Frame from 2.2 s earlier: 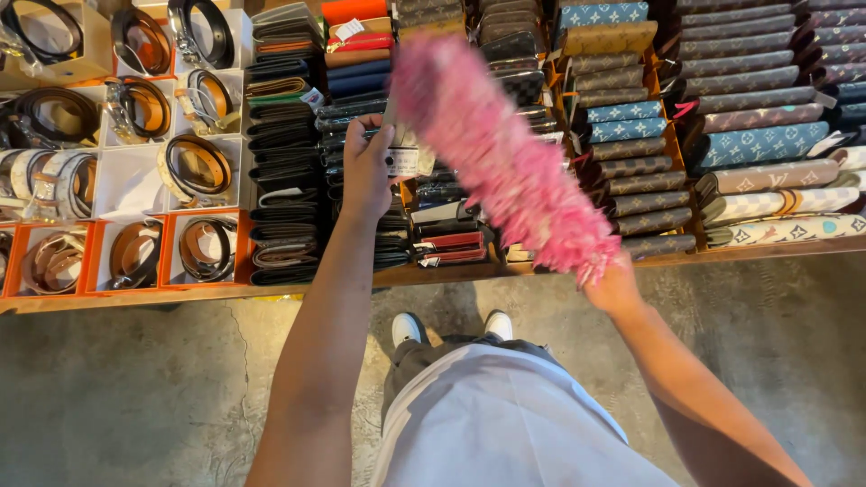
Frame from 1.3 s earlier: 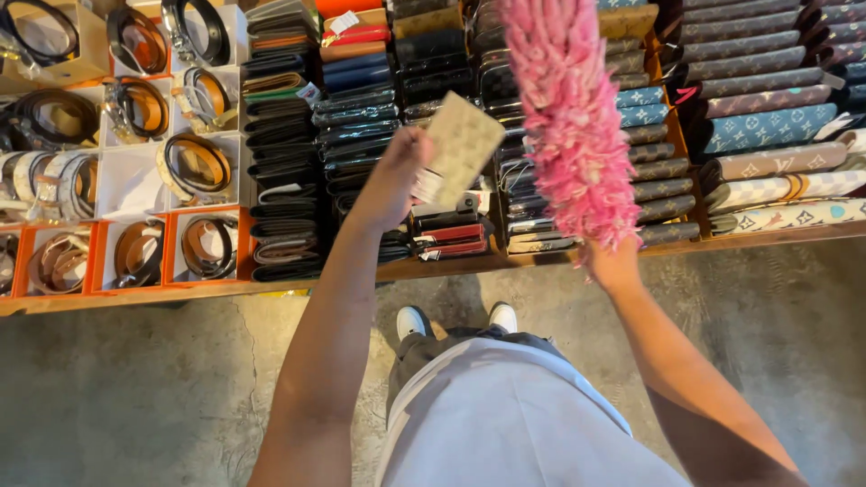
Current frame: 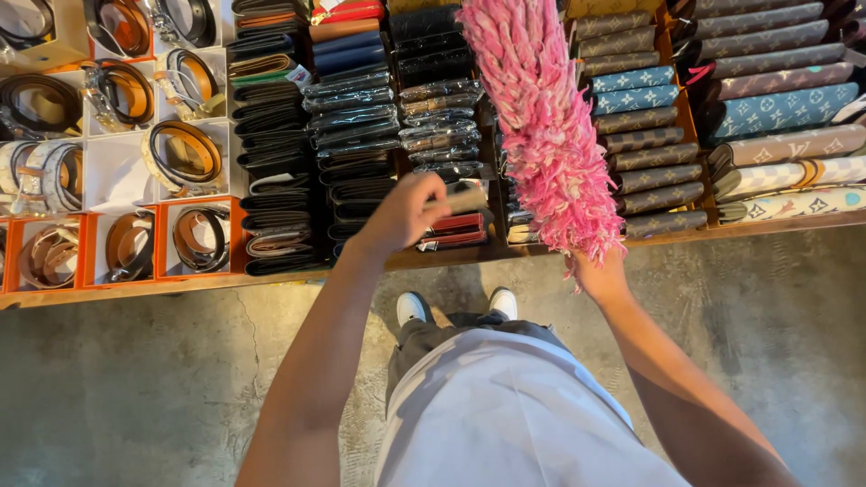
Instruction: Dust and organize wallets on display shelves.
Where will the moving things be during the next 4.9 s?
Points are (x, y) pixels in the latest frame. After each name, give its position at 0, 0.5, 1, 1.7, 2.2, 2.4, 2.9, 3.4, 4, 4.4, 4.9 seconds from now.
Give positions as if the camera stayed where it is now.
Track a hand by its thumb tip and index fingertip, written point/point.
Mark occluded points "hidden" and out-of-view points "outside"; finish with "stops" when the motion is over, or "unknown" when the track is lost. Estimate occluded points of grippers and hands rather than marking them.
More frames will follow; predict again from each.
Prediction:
pink fluffy duster: (544, 124) (543, 125) (526, 128) (567, 121) (508, 131) (480, 144) (471, 161) (456, 185) (515, 120) (543, 118) (535, 132)
beige card wallet: (461, 200) (456, 195) (457, 203) (439, 208) stops
gray patterned card wallet: (464, 185) (464, 185) (464, 185) (452, 151) (427, 125) (422, 105) (408, 49) (367, 69) (384, 104) (455, 171) (463, 186)
left hand: (448, 212)/(436, 201) (442, 201)/(435, 187) (449, 208)/(442, 203) (426, 166)/(425, 151) (407, 123)/(411, 98) (394, 114)/(400, 94) (374, 108)/(371, 80) (373, 84)/(416, 67) (378, 115)/(410, 105) (421, 175)/(433, 164) (436, 185)/(445, 176)
right hand: (568, 242)/(569, 242) (571, 247)/(573, 246) (542, 255)/(544, 264) (552, 235)/(552, 241) (575, 232)/(567, 225) (571, 243)/(566, 234) (572, 247)/(567, 245) (572, 258)/(559, 239) (583, 239)/(574, 228) (579, 243)/(575, 223) (578, 256)/(576, 240)

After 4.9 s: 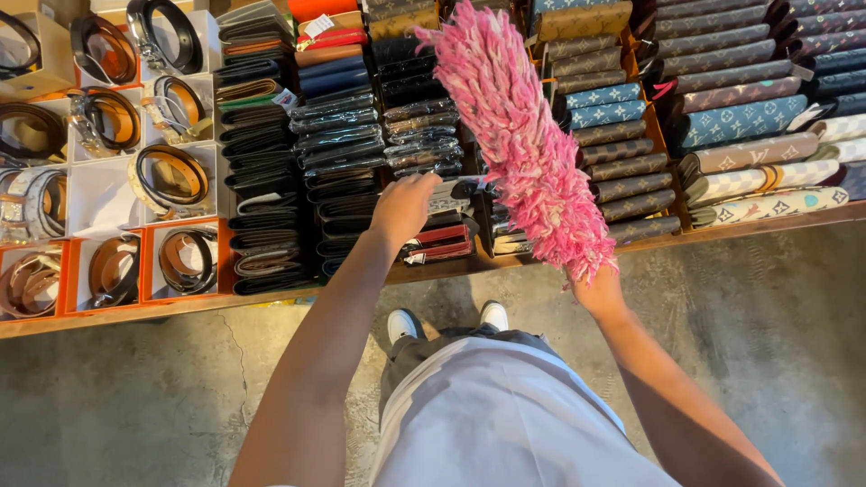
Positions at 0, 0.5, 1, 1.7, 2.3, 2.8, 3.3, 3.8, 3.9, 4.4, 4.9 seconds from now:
pink fluffy duster: (521, 141) (506, 155) (522, 145) (532, 143) (524, 148) (535, 146) (532, 146) (532, 145) (532, 144) (528, 147) (523, 148)
gray patterned card wallet: (453, 193) (459, 201) (460, 207) (463, 218) (467, 221) hidden hidden hidden hidden hidden hidden
left hand: (427, 193)/(436, 184) (442, 200)/(449, 191) (444, 274)/(445, 197) (439, 256)/(448, 201) (434, 256)/(447, 220) (460, 233)/(460, 222) (456, 273)/(455, 218) (440, 259)/(460, 202) (436, 258)/(450, 220) (435, 260)/(461, 225) (441, 267)/(462, 223)
right hand: (566, 259)/(563, 244) (547, 270)/(552, 276) (553, 268)/(555, 274) (556, 270)/(557, 274) (551, 271)/(552, 276) (555, 268)/(556, 276) (555, 269)/(556, 274) (553, 270)/(554, 274) stops

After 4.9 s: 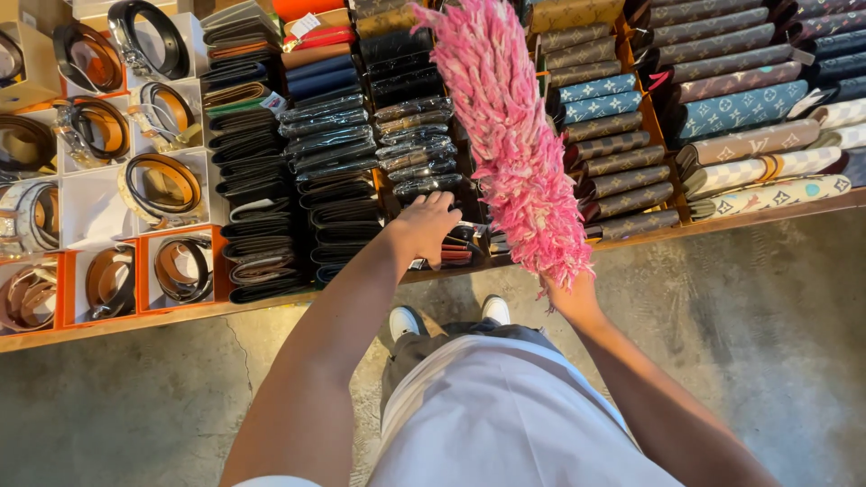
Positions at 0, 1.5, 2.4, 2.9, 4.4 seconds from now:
pink fluffy duster: (514, 143) (516, 145) (523, 144) (467, 168) (583, 134)
blue card wallet: hidden (443, 197) (414, 176) (397, 164) (439, 205)
left hand: (433, 267)/(453, 221) (445, 255)/(439, 208) (438, 262)/(438, 221) (389, 145)/(370, 116) (424, 212)/(438, 198)
right hand: (542, 268)/(545, 276) (541, 268)/(542, 274) (545, 255)/(545, 257) (539, 265)/(537, 247) (589, 240)/(584, 257)

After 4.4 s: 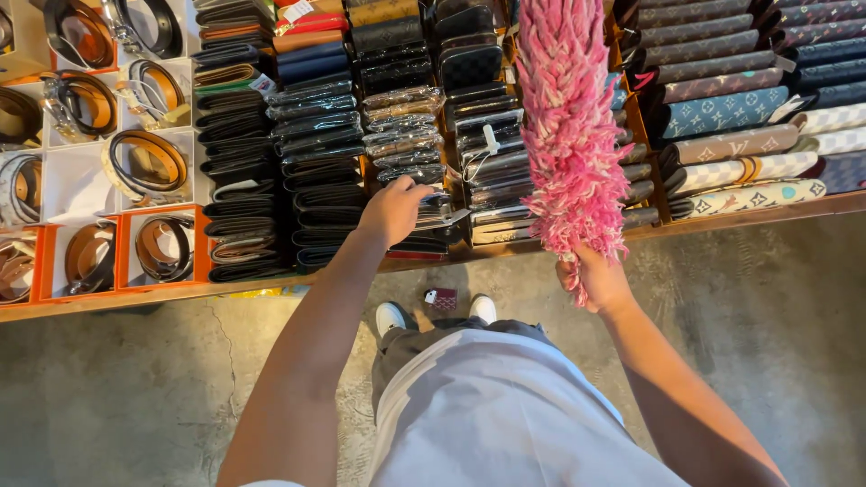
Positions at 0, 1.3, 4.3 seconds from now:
pink fluffy duster: (572, 133) (571, 132) (815, 86)
blue card wallet: (430, 198) (430, 152) (430, 152)
maroon patterned card wallet: (441, 298) (441, 298) (491, 353)
left hand: (416, 205)/(430, 192) (420, 238)/(439, 217) (456, 355)/(469, 334)
right hand: (576, 237)/(571, 254) (573, 232)/(564, 246) (788, 262)/(784, 248)

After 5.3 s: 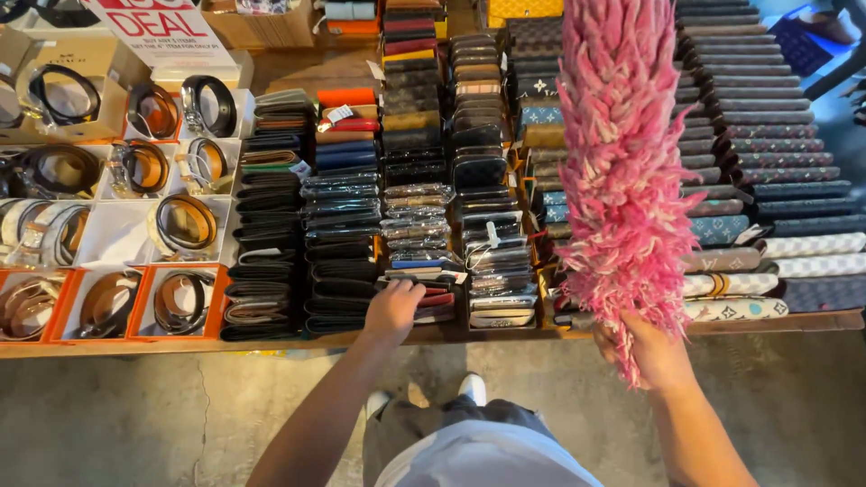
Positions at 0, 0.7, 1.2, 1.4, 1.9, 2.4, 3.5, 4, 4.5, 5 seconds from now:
pink fluffy duster: (622, 169) (603, 162) (558, 166) (560, 159) (546, 180) (503, 197) (472, 212) (457, 203) (467, 180) (542, 161)
black plastic-wrapped wallet: (418, 253) (418, 253) (418, 253) (418, 253) (425, 239) (404, 196) (366, 157) (370, 157) (374, 158) (410, 196)
left hand: (410, 303)/(418, 296) (417, 251)/(421, 238) (411, 248)/(412, 250) (413, 245)/(413, 246) (409, 235)/(408, 233) (375, 194)/(379, 195) (372, 153)/(400, 141) (396, 144)/(414, 141) (393, 161)/(418, 154) (402, 212)/(404, 193)
right hand: (624, 306)/(614, 322) (605, 289)/(597, 303) (567, 287)/(560, 296) (562, 281)/(556, 287) (559, 282)/(556, 289) (543, 300)/(545, 300) (533, 309)/(532, 298) (541, 291)/(533, 276) (535, 276)/(526, 259) (565, 271)/(566, 276)

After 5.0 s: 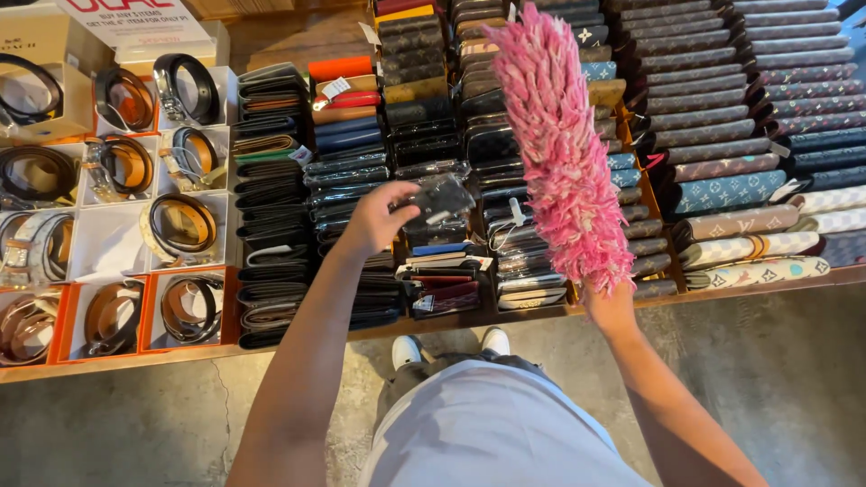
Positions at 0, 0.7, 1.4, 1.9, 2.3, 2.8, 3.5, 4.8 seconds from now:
pink fluffy duster: (563, 154) (550, 171) (550, 164) (417, 114) (450, 101) (443, 113) (395, 151) (368, 218)
black plastic-wrapped wallet: (437, 203) (449, 230) (446, 217) (437, 229) (431, 223) (431, 223) (431, 223) hidden
left hand: (417, 209)/(419, 188) (432, 235)/(435, 220) (427, 230)/(429, 210) (443, 227)/(441, 211) (450, 298)/(440, 247) (444, 314)/(447, 246) (453, 310)/(457, 267) (452, 326)/(456, 269)
right hand: (583, 272)/(583, 276) (577, 285)/(578, 293) (554, 285)/(558, 289) (466, 233)/(472, 204) (487, 214)/(490, 192) (488, 225)/(488, 204) (473, 239)/(466, 221) (454, 250)/(440, 236)

